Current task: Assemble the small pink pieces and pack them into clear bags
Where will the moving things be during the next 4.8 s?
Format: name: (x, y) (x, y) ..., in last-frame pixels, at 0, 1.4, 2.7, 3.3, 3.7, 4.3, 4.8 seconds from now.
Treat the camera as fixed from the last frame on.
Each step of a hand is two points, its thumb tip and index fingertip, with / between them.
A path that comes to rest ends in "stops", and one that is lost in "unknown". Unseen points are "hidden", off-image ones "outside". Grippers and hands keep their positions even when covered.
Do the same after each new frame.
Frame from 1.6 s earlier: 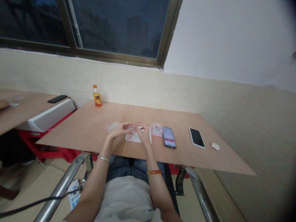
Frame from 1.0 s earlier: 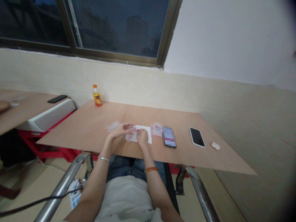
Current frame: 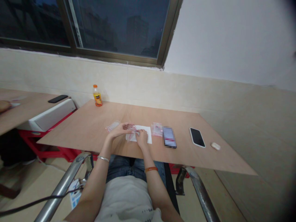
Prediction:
clear zip bag with red stripe: (130, 131) (130, 131) (132, 128) (133, 131) (133, 132) (135, 127) (134, 127)
right hand: (137, 133)/(136, 131) (137, 124)/(136, 123) (136, 126)/(134, 124) (139, 126)/(138, 127) stops

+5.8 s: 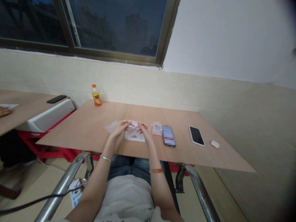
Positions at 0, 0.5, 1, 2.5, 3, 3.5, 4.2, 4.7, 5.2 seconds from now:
clear zip bag with red stripe: (133, 127) (134, 127) (134, 127) (127, 125) (125, 127) (129, 128) (129, 131) (129, 131) (131, 129)
left hand: (133, 123)/(134, 124) (134, 123)/(135, 125) (133, 123)/(134, 125) (129, 123)/(129, 123) (128, 123)/(128, 123) (130, 124)/(131, 123) (133, 129)/(132, 128) (133, 130)/(133, 129) (135, 127)/(135, 128)
right hand: (139, 124)/(137, 126) (138, 124)/(137, 126) (139, 124)/(137, 126) (139, 125)/(137, 127) (131, 134)/(131, 132) (132, 135)/(131, 133) (137, 125)/(137, 125) (135, 127)/(134, 128) (135, 127)/(132, 130)

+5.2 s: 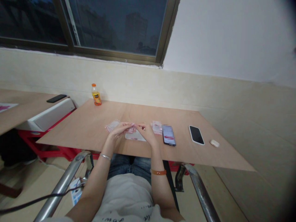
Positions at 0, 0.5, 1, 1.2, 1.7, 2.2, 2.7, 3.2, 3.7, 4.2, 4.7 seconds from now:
clear zip bag with red stripe: (131, 128) (131, 127) (133, 125) (134, 126) (136, 124) (138, 124) (137, 123) (140, 122) (139, 125) (137, 125) (135, 125)
left hand: (135, 126)/(135, 127) (134, 123)/(135, 124) (134, 127)/(135, 124) (133, 128)/(134, 125) (134, 127)/(135, 124) (134, 127)/(134, 125) (134, 129)/(134, 127) (135, 135)/(138, 132) (135, 136)/(137, 134) (135, 123)/(136, 123) (133, 121)/(133, 123)
right hand: (135, 126)/(132, 129) (136, 126)/(133, 123) (138, 124)/(138, 124) (138, 124)/(138, 124) (140, 122)/(140, 122) (143, 121)/(141, 123) (142, 120)/(140, 121) (145, 119)/(142, 120) (143, 120)/(142, 121) (142, 121)/(141, 122) (140, 122)/(138, 122)

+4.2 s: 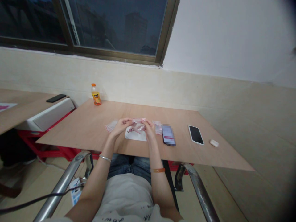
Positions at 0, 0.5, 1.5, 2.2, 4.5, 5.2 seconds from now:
clear zip bag with red stripe: (137, 125) (135, 125) (135, 126) (135, 126) (120, 123) (112, 125)
left hand: (135, 123)/(136, 123) (133, 121)/(133, 123) (135, 124)/(135, 123) (136, 123)/(135, 124) (125, 121)/(124, 120) (113, 129)/(108, 126)
right hand: (142, 121)/(141, 122) (140, 122)/(138, 122) (138, 123)/(137, 122) (137, 124)/(136, 123) (146, 131)/(142, 127) (129, 135)/(126, 134)

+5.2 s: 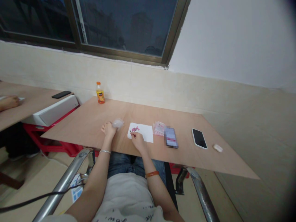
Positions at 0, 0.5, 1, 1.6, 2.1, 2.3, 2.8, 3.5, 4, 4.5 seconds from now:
clear zip bag with red stripe: (115, 123) (115, 122) (133, 120) (135, 127) (137, 126) (137, 126) (140, 128) (140, 126) (142, 124) (142, 121)
left hand: (116, 128)/(111, 124) (118, 122)/(117, 122) (133, 121)/(132, 124) (138, 128)/(138, 127) (135, 123)/(135, 124) (135, 124)/(134, 123) (141, 127)/(141, 128) (139, 130)/(141, 127) (139, 126)/(139, 126) (138, 130)/(138, 114)
right hand: (132, 135)/(129, 134) (131, 133)/(129, 131) (134, 129)/(132, 129) (138, 128)/(135, 127) (137, 129)/(134, 131) (138, 129)/(136, 131) (138, 130)/(136, 132) (143, 125)/(139, 125) (143, 125)/(139, 126) (141, 127)/(141, 128)

